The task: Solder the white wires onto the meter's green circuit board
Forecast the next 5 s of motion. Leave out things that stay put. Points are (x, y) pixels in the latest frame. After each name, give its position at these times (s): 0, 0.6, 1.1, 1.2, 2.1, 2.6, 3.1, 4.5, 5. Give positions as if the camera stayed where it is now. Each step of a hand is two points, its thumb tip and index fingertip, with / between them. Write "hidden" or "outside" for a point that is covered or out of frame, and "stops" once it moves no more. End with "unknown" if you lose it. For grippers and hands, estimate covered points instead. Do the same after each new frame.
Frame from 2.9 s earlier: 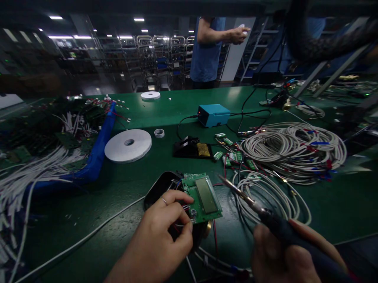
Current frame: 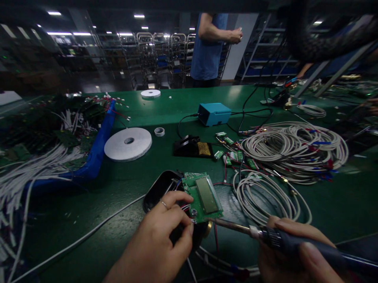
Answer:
dark blue soldering iron: (283, 241) (274, 239) (276, 241) (276, 241) (277, 243) (284, 245) (285, 177) (210, 127) (266, 126)
green circuit board with LCD: (203, 197) (203, 197) (204, 197) (204, 197) (204, 197) (204, 197) (204, 195) hidden (197, 181)
left hand: (183, 221)/(191, 234) (184, 220)/(191, 233) (185, 221)/(192, 234) (184, 220)/(191, 233) (184, 221)/(191, 233) (184, 221)/(191, 233) (183, 219)/(194, 225) unknown
right hand: (288, 243)/(279, 229) (265, 232)/(256, 226) (273, 235)/(259, 229) (269, 233)/(255, 227) (270, 239)/(263, 232) (281, 247)/(271, 235) (277, 170)/(269, 168) (197, 130)/(198, 134) (258, 122)/(256, 120)

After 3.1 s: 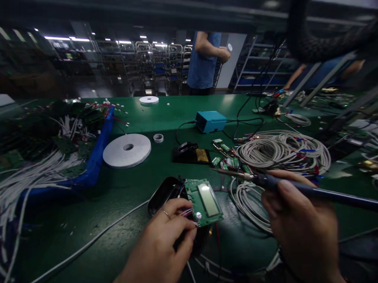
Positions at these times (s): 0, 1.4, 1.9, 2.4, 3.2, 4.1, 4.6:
dark blue soldering iron: (278, 184) (208, 135) (261, 136) (270, 150) (265, 154) (272, 152) (267, 157)
green circuit board with LCD: (204, 202) hidden (196, 188) stops
yellow cleaning sponge: (202, 155) (202, 155) (202, 155) (217, 148) (258, 130) (253, 130) (243, 139)
right hand: (271, 178)/(263, 176) (196, 138)/(197, 142) (252, 134)/(250, 131) (268, 150)/(263, 146) (259, 166)/(265, 156) (275, 154)/(260, 149) (271, 151)/(254, 157)

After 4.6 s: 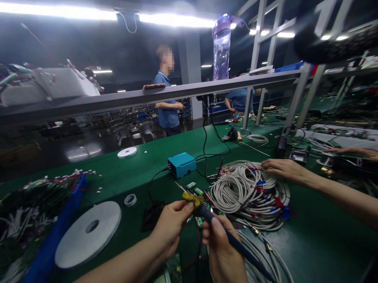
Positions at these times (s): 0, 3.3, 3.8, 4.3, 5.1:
dark blue soldering iron: (214, 221) (171, 199) stops
yellow cleaning sponge: (194, 200) (174, 213) stops
green battery with wire lead: hidden hidden (227, 210) outside outside
right hand: (212, 217)/(210, 217) (215, 211)/(216, 211) (221, 212)/(223, 201) outside outside

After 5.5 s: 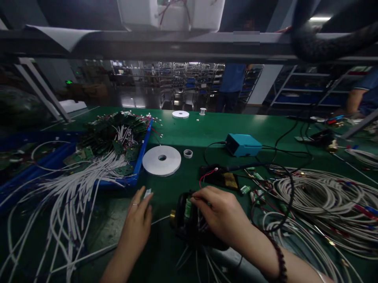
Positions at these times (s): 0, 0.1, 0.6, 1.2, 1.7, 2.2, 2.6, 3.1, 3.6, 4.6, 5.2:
green circuit board with LCD: hidden hidden hidden hidden (220, 202) (219, 203) (219, 203) (219, 203) (219, 203) (223, 206) (214, 216)
black meter housing: (198, 224) (198, 224) (199, 226) (203, 223) (204, 221) (204, 221) (204, 221) (204, 221) (204, 221) (204, 221) (202, 236)
left hand: (149, 206)/(153, 195) (165, 215)/(167, 199) (186, 237)/(183, 205) (185, 239)/(181, 203) (210, 196)/(212, 190) (211, 170)/(209, 174) (211, 173)/(215, 172) (214, 178)/(214, 182) (223, 185)/(213, 189) (202, 200)/(203, 210) (199, 208)/(191, 185)
right hand: (196, 198)/(192, 200) (190, 197)/(189, 202) (185, 200)/(187, 204) (195, 200)/(187, 177) (251, 251)/(238, 248) unknown

